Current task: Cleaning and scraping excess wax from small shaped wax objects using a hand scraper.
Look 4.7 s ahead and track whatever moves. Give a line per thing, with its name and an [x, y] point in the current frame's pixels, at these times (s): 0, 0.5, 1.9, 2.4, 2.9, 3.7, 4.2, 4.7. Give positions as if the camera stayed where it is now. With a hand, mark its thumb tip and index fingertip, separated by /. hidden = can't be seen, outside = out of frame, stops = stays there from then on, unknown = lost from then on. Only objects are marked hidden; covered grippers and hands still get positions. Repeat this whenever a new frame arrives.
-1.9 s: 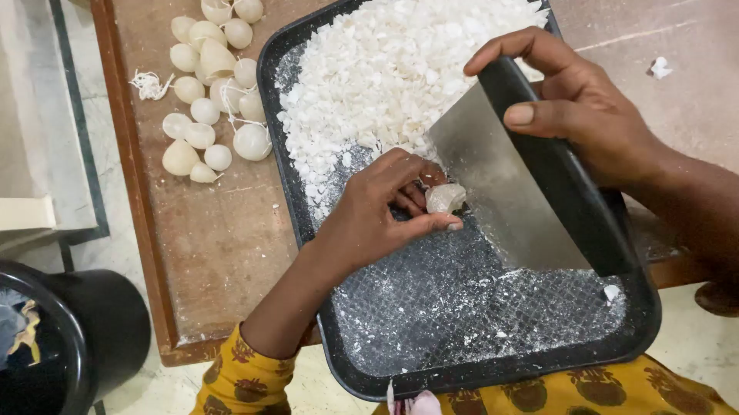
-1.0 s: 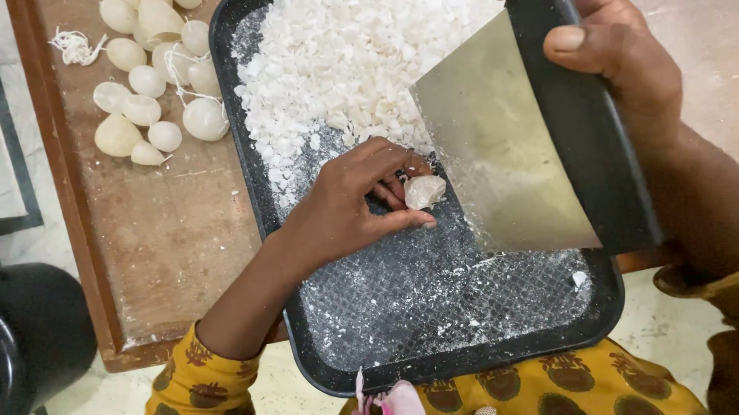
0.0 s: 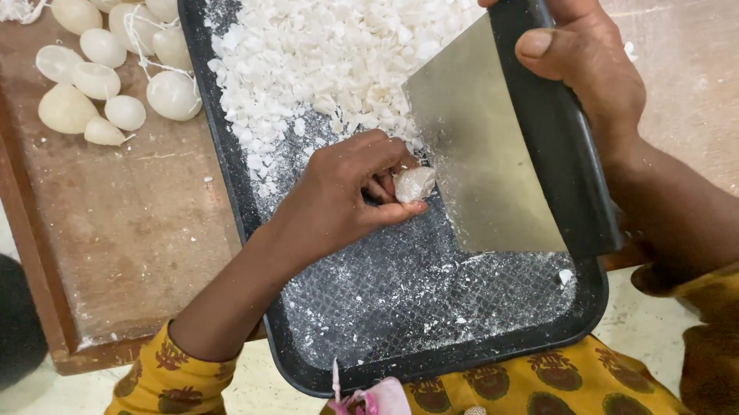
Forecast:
metal scraper with black handle: [508, 136] [487, 145] [482, 144] [481, 145] [500, 150] [465, 392] [443, 351] [366, 189]
small translucent wax piece: [413, 184] [413, 182] [404, 174] [404, 172] [402, 181] [327, 115] hidden hidden
left hand: [421, 210]/[413, 171] [419, 206]/[410, 166] [414, 196]/[432, 154] [413, 198]/[428, 154] [404, 202]/[404, 161] [336, 137]/[328, 98] [340, 107]/[331, 119] unknown
right hand: [531, 48]/[496, 14] [490, 74]/[459, 29] [634, 164]/[656, 146] [509, 148]/[569, 69] [536, 129]/[595, 69] outside/[463, 408] outside/[428, 394] [435, 197]/[393, 185]

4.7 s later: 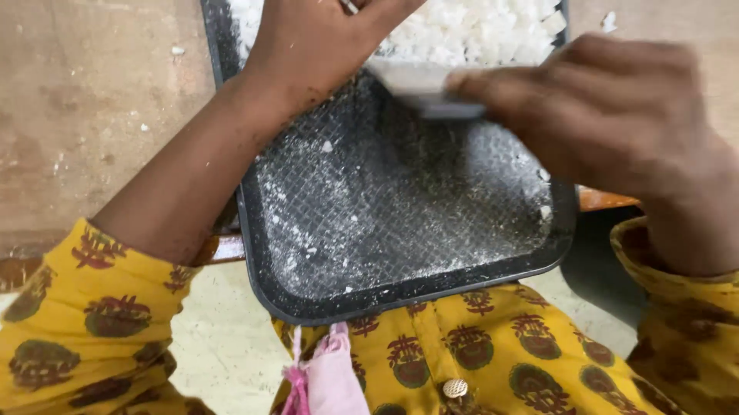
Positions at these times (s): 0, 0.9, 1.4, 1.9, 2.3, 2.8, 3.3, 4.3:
metal scraper with black handle: [445, 90] [491, 137] [404, 306] [385, 211] [432, 136] [476, 121] [493, 88] [556, 74]
small translucent wax piece: hidden outside outside outside outside outside [399, 10] [412, 93]
right hand: [496, 120]/[472, 92] [508, 175]/[479, 173] [455, 359]/[379, 358] [447, 253]/[388, 234] [492, 176]/[464, 145] [514, 142]/[488, 134] [482, 149]/[461, 146] [571, 75]/outside

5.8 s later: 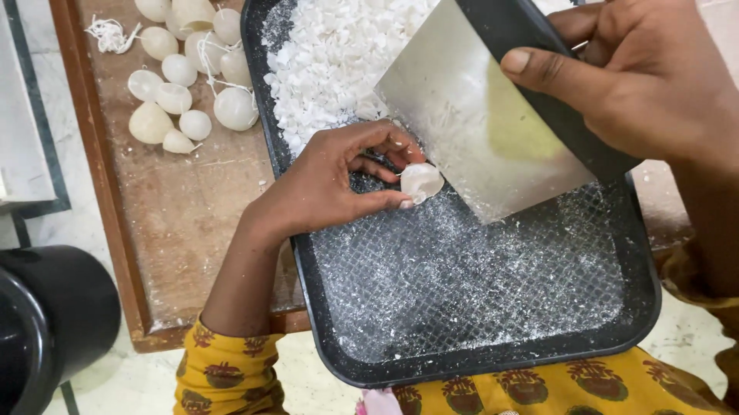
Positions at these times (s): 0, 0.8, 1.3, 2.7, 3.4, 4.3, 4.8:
metal scraper with black handle: [502, 104] [535, 98] [491, 115] [501, 103] [487, 63] [490, 42] [504, 67]
left hand: [411, 206]/[419, 156] [418, 203]/[418, 160] [423, 205]/[421, 169] [418, 163]/[428, 144] [536, 241]/[581, 206] [566, 264]/[591, 223] [471, 215]/[460, 192]
right hand: [520, 64]/[518, 39] [553, 38]/[547, 44] [515, 68]/[518, 72] [536, 55]/[538, 63] [560, 11]/[541, 5] outside/[556, 18] [578, 6]/[565, 5]

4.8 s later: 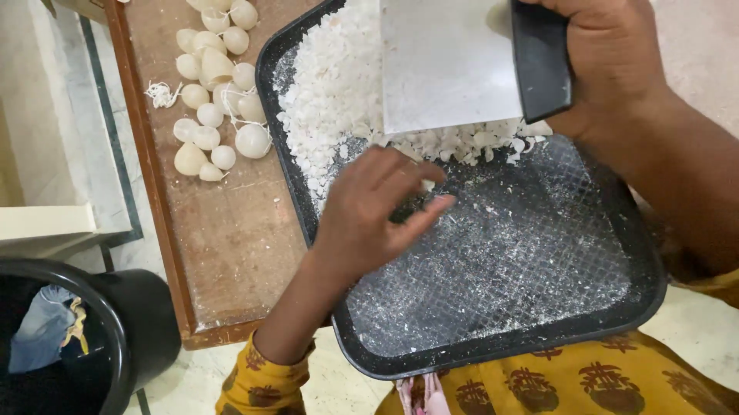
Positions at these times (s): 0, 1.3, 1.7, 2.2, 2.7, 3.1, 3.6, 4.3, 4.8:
metal scraper with black handle: [473, 58] [512, 96] [509, 110] [496, 214] [459, 306] [367, 187] [490, 74] [494, 130] [485, 131]
small translucent wax piece: hidden [395, 164] [399, 176] [288, 152] [301, 152] [277, 143] [364, 211] [405, 192] [411, 191]
left hand: [459, 209]/[445, 187] [396, 190]/[387, 149] [398, 199]/[394, 157] [299, 171]/[277, 134] [307, 166]/[284, 142] [287, 158]/[265, 139] [364, 227]/[369, 188] [396, 213]/[401, 183] [400, 216]/[407, 178]
right hand: outside [536, 80]/[487, 15] [521, 101]/[469, 34] [536, 217]/[473, 183] [500, 358]/[425, 351] [416, 197]/[351, 201] [498, 93]/[494, 65] [485, 126]/[457, 29] [468, 129]/[450, 46]

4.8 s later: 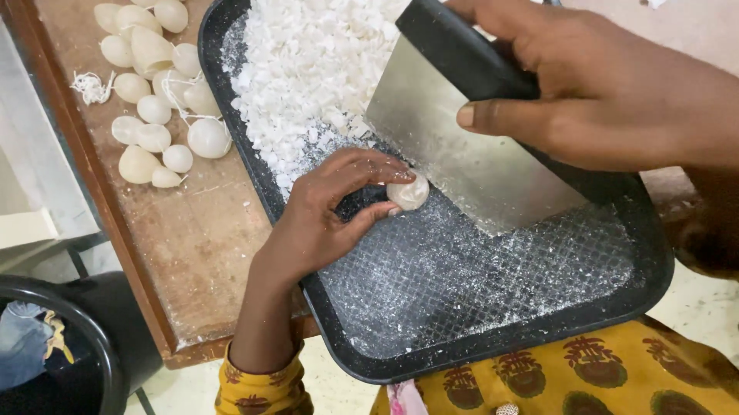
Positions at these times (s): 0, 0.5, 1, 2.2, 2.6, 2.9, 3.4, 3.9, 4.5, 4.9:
metal scraper with black handle: [485, 121] [481, 120] [467, 119] [412, 117] [442, 105] [443, 110] [438, 112] [436, 113] [441, 102] [432, 105]
small translucent wax piece: [408, 190] [411, 190] [412, 191] [414, 202] [412, 205] [415, 208] stops
left hand: [397, 216]/[402, 177] [407, 219]/[404, 179] [410, 215]/[397, 184] [398, 222]/[402, 193] [411, 235]/[408, 194] [411, 236]/[408, 193] [412, 235]/[408, 197] [415, 238]/[410, 200] [421, 245]/[407, 201] [421, 246]/[404, 204]
right hand: [465, 120]/[439, 24] [459, 114]/[438, 28] [456, 115]/[429, 35] [394, 98]/[373, 39] [441, 75]/[460, 71] [434, 69]/[452, 90] [424, 53]/[440, 60] [429, 56]/[448, 70] [439, 54]/[449, 59] [454, 67]/[447, 66]

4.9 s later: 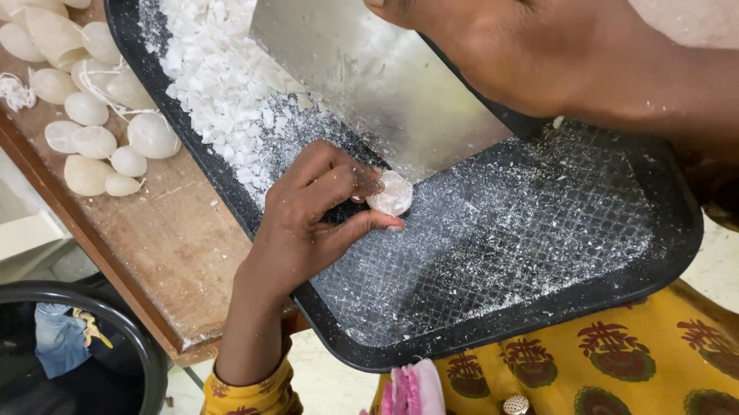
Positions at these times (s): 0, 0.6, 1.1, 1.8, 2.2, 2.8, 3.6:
metal scraper with black handle: [387, 69] [301, 64] [384, 65] [386, 81] [300, 68] [312, 93] [366, 74]
small translucent wax piece: [390, 193] [383, 192] [389, 195] [392, 194] [391, 196] [386, 190] [375, 196]
left hand: [399, 231]/[375, 187] [394, 227]/[367, 188] [386, 221]/[378, 189] [393, 223]/[378, 186] [392, 224]/[380, 184] [388, 219]/[372, 178] [382, 228]/[365, 184]
right hand: [404, 18]/[401, 18] [348, 83]/[356, 40] [395, 33]/[418, 58] [387, 35]/[412, 56] [329, 79]/[337, 62] [287, 55]/[303, 32] [437, 49]/[485, 73]

